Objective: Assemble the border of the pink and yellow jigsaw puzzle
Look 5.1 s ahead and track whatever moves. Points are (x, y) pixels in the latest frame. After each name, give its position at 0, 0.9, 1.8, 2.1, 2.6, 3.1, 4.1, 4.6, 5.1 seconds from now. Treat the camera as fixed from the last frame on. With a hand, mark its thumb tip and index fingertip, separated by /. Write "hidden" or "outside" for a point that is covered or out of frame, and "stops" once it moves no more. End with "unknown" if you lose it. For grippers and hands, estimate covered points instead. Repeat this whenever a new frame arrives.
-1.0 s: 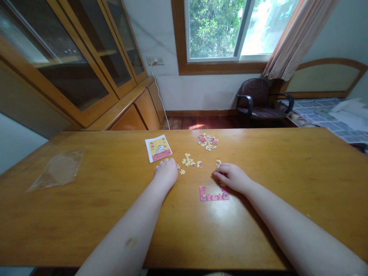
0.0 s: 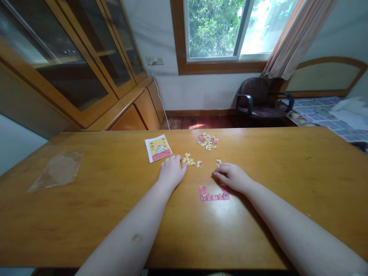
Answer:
yellow jigsaw edge piece: (186, 168) (196, 171) (200, 176) stops
yellow jigsaw piece with pink mark: (193, 163) (193, 163) (193, 163) (193, 163) (193, 163) (194, 167) (193, 170) stops
left hand: (185, 165)/(181, 163) (195, 171)/(197, 169) (200, 177)/(198, 173) (196, 173)/(196, 171) (186, 165)/(190, 163) (192, 170)/(196, 165) (191, 170)/(191, 170) stops

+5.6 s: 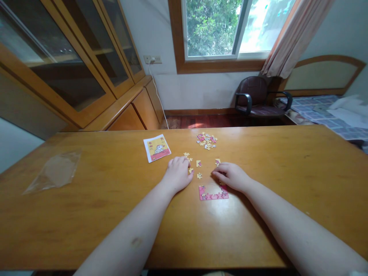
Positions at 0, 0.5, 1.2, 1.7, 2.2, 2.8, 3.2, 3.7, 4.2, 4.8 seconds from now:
yellow jigsaw piece with pink mark: (190, 170) (192, 173) (197, 169) stops
left hand: (191, 172)/(190, 168) (192, 174)/(192, 171) (197, 171)/(197, 167) (198, 170)/(198, 166) (194, 169)/(196, 168) (195, 169)/(199, 169) (196, 171)/(202, 170) (188, 161)/(191, 153) (179, 160)/(182, 157) (182, 173)/(181, 172)
right hand: (214, 173)/(212, 176) (214, 173)/(212, 176) (213, 173)/(212, 176) (213, 173)/(212, 176) (209, 182)/(205, 171) (209, 187)/(205, 168) (211, 175)/(209, 165) (215, 168)/(214, 165) stops

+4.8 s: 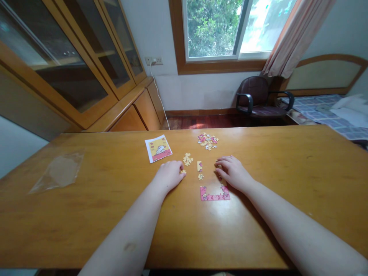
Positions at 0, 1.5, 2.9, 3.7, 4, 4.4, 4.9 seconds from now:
yellow jigsaw edge piece: (183, 172) (187, 172) (191, 174) (190, 180) (194, 179) (202, 185) (202, 185)
left hand: (183, 173)/(182, 172) (187, 173)/(187, 171) (191, 177)/(190, 174) (190, 182)/(189, 179) (193, 182)/(195, 178) (203, 181)/(204, 182) (203, 181)/(205, 181)
right hand: (216, 169)/(216, 167) (212, 186)/(206, 172) (212, 178)/(211, 175) (213, 177)/(211, 176) (213, 177)/(211, 176) (213, 177)/(211, 175) (211, 202)/(206, 197)

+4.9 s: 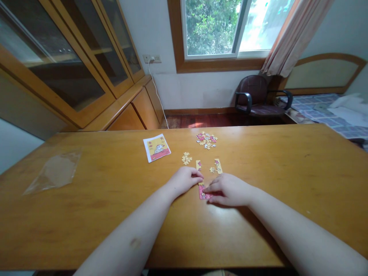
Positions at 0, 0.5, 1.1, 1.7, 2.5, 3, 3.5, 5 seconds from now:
yellow jigsaw edge piece: (212, 169) (212, 169) (212, 169) (212, 169) (211, 169) (205, 172) (201, 176) (201, 176)
left hand: (202, 181)/(203, 180) (202, 180)/(204, 180) (201, 181)/(203, 182) (200, 181)/(203, 183) (198, 176)/(199, 178) (192, 169)/(192, 172) (181, 161)/(180, 159) (186, 163)/(186, 159)
right hand: (209, 202)/(204, 196) (210, 202)/(204, 195) (210, 202)/(205, 198) (209, 202)/(205, 198) (213, 173)/(214, 174) (209, 187)/(205, 176) (207, 190)/(201, 179) (208, 183)/(205, 179)

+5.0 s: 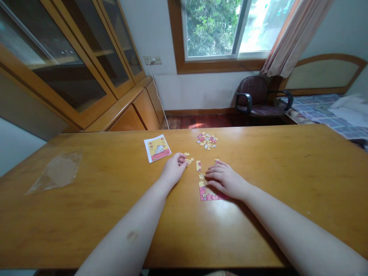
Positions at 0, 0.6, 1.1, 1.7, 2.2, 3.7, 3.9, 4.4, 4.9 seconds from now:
yellow jigsaw edge piece: (186, 160) (207, 173) (207, 173) (219, 162) (208, 159) (202, 162) stops
left hand: (187, 163)/(187, 160) (208, 172)/(202, 172) (209, 173)/(203, 173) (194, 166)/(196, 162) (197, 169)/(196, 162) (199, 169)/(197, 162) (198, 169)/(197, 163) (196, 168)/(196, 162) (182, 159)/(183, 155)
right hand: (209, 183)/(205, 180) (212, 175)/(211, 175) (213, 175)/(211, 175) (222, 162)/(222, 165) (212, 157)/(212, 158) (206, 161)/(206, 161) (207, 162)/(205, 162) (203, 168)/(201, 164) (202, 169)/(201, 163)

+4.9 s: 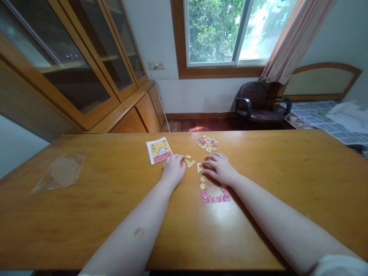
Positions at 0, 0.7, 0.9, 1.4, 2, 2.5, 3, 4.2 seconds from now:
yellow jigsaw edge piece: (186, 160) (185, 161) (183, 162) (182, 165) (183, 169) (185, 178) (201, 175) (201, 175)
left hand: (183, 162)/(185, 158) (183, 164)/(184, 162) (182, 164)/(188, 160) (182, 164)/(180, 165) (180, 170)/(183, 170) (182, 178)/(182, 177) (199, 177)/(198, 176) (203, 179)/(201, 174)
right hand: (203, 171)/(202, 165) (209, 163)/(208, 162) unknown

